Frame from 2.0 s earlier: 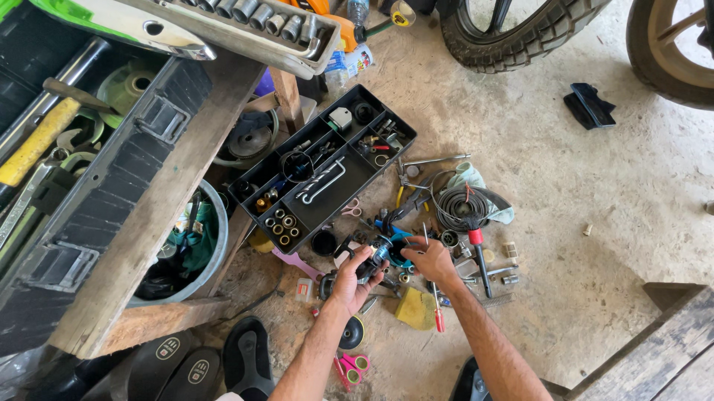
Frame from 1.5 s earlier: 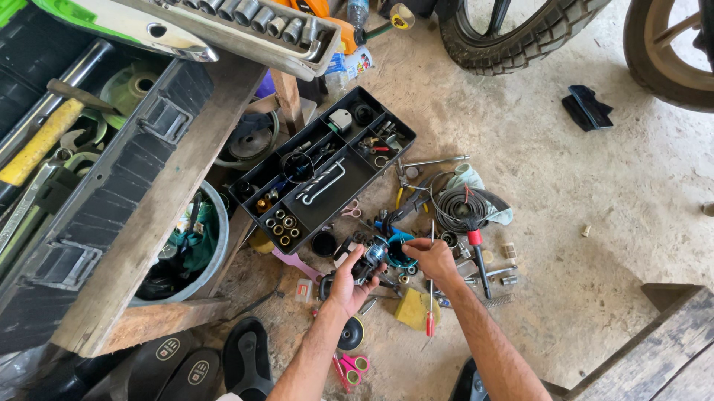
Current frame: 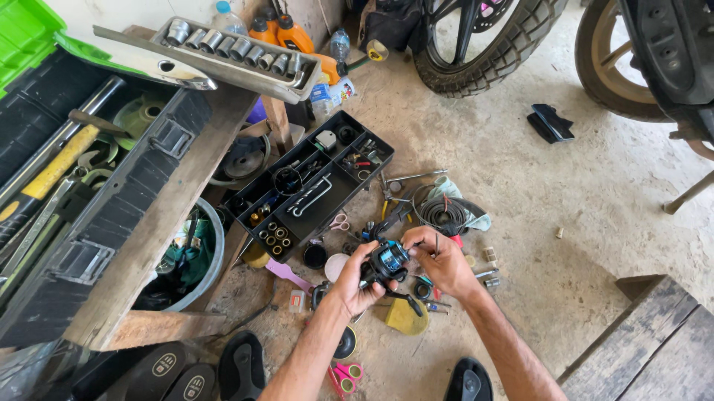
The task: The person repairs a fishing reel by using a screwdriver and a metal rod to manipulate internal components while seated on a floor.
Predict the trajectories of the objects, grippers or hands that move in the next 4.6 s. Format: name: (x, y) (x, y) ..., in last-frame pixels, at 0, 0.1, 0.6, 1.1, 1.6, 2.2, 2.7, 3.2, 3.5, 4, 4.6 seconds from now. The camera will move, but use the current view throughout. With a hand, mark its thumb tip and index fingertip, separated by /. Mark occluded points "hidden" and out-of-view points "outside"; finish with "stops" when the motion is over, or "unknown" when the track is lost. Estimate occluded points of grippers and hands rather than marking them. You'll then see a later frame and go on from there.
black fishing reel body: (379, 268) (382, 269) (395, 272) (413, 276) (423, 272) (438, 278) (440, 285) (439, 297) (438, 298) (433, 299) (425, 294)
long red-handled screwdriver: (436, 256) (443, 259) (462, 282) (459, 289) (460, 311) stops
metallic blue reel spool: (393, 257) (396, 257) (410, 264) (427, 268) (437, 264) (452, 269) (457, 274) (458, 285) (458, 287) (455, 288) (449, 285)
left hand: (372, 241)/(398, 256) (377, 240)/(400, 255) (395, 249)/(401, 260) (417, 257)/(420, 263) (424, 253)/(435, 262) (438, 251)/(463, 263) (445, 265)/(445, 265) (445, 270)/(465, 275) (445, 273)/(444, 276) (440, 276)/(442, 276) (433, 273)/(431, 272)
right hand: (410, 251)/(406, 246) (415, 253)/(412, 244) (466, 238)/(456, 245) (465, 260)/(475, 257) (459, 246)/(453, 248) (484, 269)/(478, 265) (484, 274)/(476, 263) (491, 285)/(478, 265) (486, 272)/(482, 274) (489, 291)/(483, 287) (484, 284)/(473, 278)

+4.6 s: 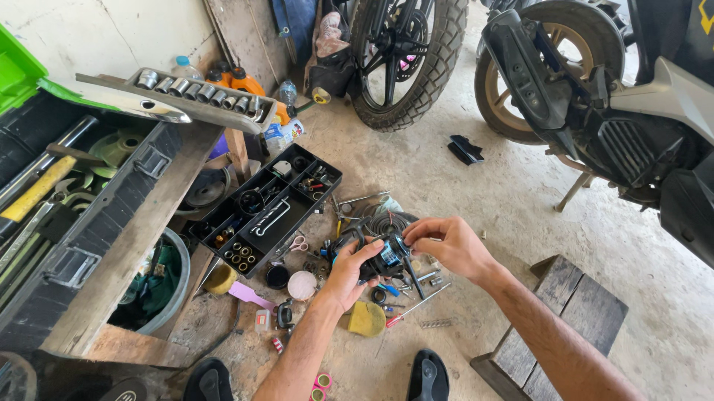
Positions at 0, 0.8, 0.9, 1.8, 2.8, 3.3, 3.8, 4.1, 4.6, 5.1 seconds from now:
black fishing reel body: (375, 262) (391, 249) (393, 244) (315, 164) (130, 229) (101, 243) (93, 231) (100, 228) (95, 229) (103, 236)
metallic blue reel spool: (392, 252) (410, 237) (413, 234) (351, 158) (171, 207) (143, 219) (132, 209) (139, 208) (139, 211) (138, 216)
left hand: (378, 242)/(378, 245) (396, 227)/(399, 232) (399, 225)/(401, 228) (339, 150)/(333, 147) (152, 225)/(151, 204) (119, 241)/(117, 213) (112, 227)/(112, 205) (115, 225)/(118, 202) (122, 228)/(119, 202) (105, 221)/(118, 205)
right hand: (414, 244)/(407, 243) (435, 236)/(427, 229) (437, 237)/(430, 228) (370, 158)/(358, 145) (204, 196)/(192, 187) (167, 198)/(158, 193) (151, 184)/(143, 181) (165, 192)/(154, 187) (161, 194)/(160, 189) (157, 176)/(152, 175)

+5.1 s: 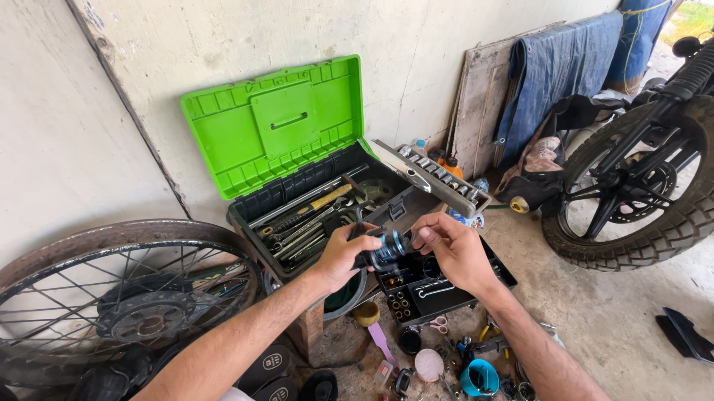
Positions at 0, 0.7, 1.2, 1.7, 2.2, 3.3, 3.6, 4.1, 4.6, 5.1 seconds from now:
black fishing reel body: (366, 250) (377, 261) (398, 268) (427, 282) (447, 311) (453, 340) (452, 351) (456, 355) (463, 353) (457, 353)
metallic blue reel spool: (389, 247) (401, 264) (428, 273) (471, 286) (504, 327) (513, 381) stops
black reel rotor: hidden hidden hidden (449, 293) (458, 322) (464, 351) (463, 363) (470, 366) (476, 364) (470, 364)
left hand: (376, 243)/(379, 234) (391, 258)/(392, 249) (412, 272)/(412, 260) (442, 290)/(444, 277) (455, 318)/(460, 309) (466, 344)/(463, 338) (465, 354)/(460, 347) (468, 359)/(466, 352) (475, 355)/(474, 348) (466, 351)/(465, 347)
right hand: (421, 231)/(415, 228) (420, 269)/(417, 254) (450, 243)/(436, 251) (483, 287)/(480, 283) (510, 329)/(509, 336) (508, 390)/(507, 386) (502, 376)/(498, 365) (491, 361)/(485, 352) (486, 367)/(483, 358) (495, 360)/(493, 354)

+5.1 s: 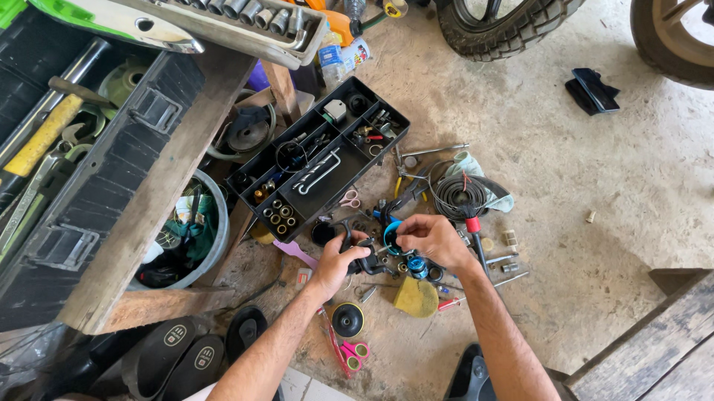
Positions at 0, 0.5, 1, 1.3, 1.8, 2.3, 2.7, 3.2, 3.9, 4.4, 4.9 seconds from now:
black fishing reel body: (356, 254) (353, 253) (353, 253) (348, 251) (352, 249) (351, 251) (355, 252) (360, 256) (364, 256) (370, 248) (392, 257)
black reel rotor: (375, 257) (373, 256) (374, 254) (368, 251) (379, 249) (401, 234) (432, 239) (429, 243) (416, 264) stops
left hand: (364, 249)/(366, 240) (360, 249)/(363, 239) (363, 251)/(365, 240) (356, 247)/(358, 240) (368, 245)/(369, 238) (358, 239)/(366, 231) (362, 245)/(366, 235) (368, 249)/(370, 239) (362, 237)/(378, 235) (367, 218)/(380, 221) (394, 233)/(404, 228)
right hand: (401, 242)/(399, 234) (390, 231)/(389, 226) (381, 253)/(381, 245) (397, 236)/(398, 229) (379, 254)/(378, 232) (404, 232)/(405, 223) (426, 234)/(435, 230) (424, 240)/(435, 235) (431, 225)/(431, 222) (385, 265)/(385, 239) (407, 269)/(412, 254)

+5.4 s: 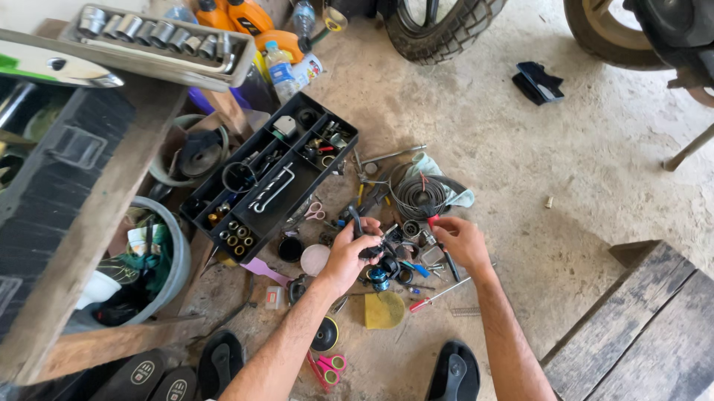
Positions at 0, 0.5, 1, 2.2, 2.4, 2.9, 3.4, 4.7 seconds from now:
black fishing reel body: (367, 246) (396, 243) (407, 248) (330, 246) (297, 246) (190, 247) (126, 270) (156, 264)
long red-handled screwdriver: (450, 288) (450, 288) (450, 281) (432, 225) (390, 226) (314, 289) (213, 340) (243, 295)
left hand: (375, 239)/(377, 226) (405, 236)/(401, 227) (406, 245)/(415, 229) (346, 246)/(338, 211) (317, 243)/(308, 214) (212, 250)/(197, 224) (134, 262)/(139, 231) (166, 257)/(162, 226)
right hand: (436, 229)/(436, 223) (446, 287)/(441, 289) (439, 283)/(435, 278) (457, 201)/(474, 179) (428, 207)/(442, 188) (364, 302)/(345, 279) (274, 352)/(261, 314) (295, 295)/(275, 277)

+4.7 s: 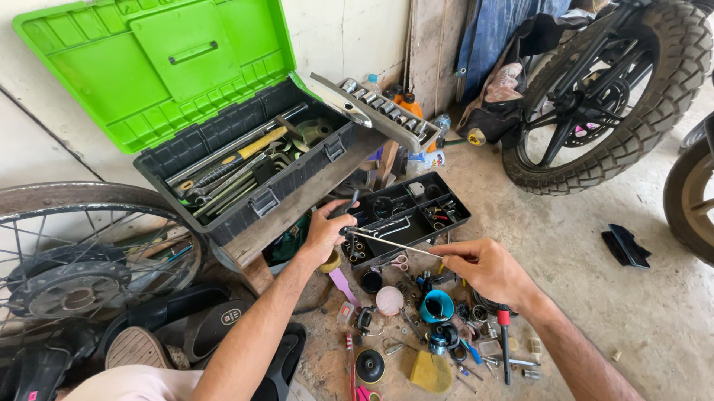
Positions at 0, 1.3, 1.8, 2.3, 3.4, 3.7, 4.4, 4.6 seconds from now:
black fishing reel body: (344, 223) (348, 234) (352, 238) (351, 235) (357, 238) stops
long red-handled screwdriver: (415, 250) (415, 258) (421, 261) (415, 265) (423, 269) stops
left hand: (354, 221)/(357, 204) (354, 230)/(358, 221) (364, 237)/(367, 227) (358, 234)/(363, 223) (369, 233)/(372, 230) (372, 236)/(371, 229) (367, 236)/(371, 234) (371, 238)/(373, 239)
right hand: (447, 260)/(433, 249) (448, 281)/(423, 252) (444, 275)/(431, 255) (435, 279)/(420, 259) (458, 295)/(433, 270) (457, 291)/(437, 268) (459, 296)/(431, 270) (463, 292)/(438, 272)

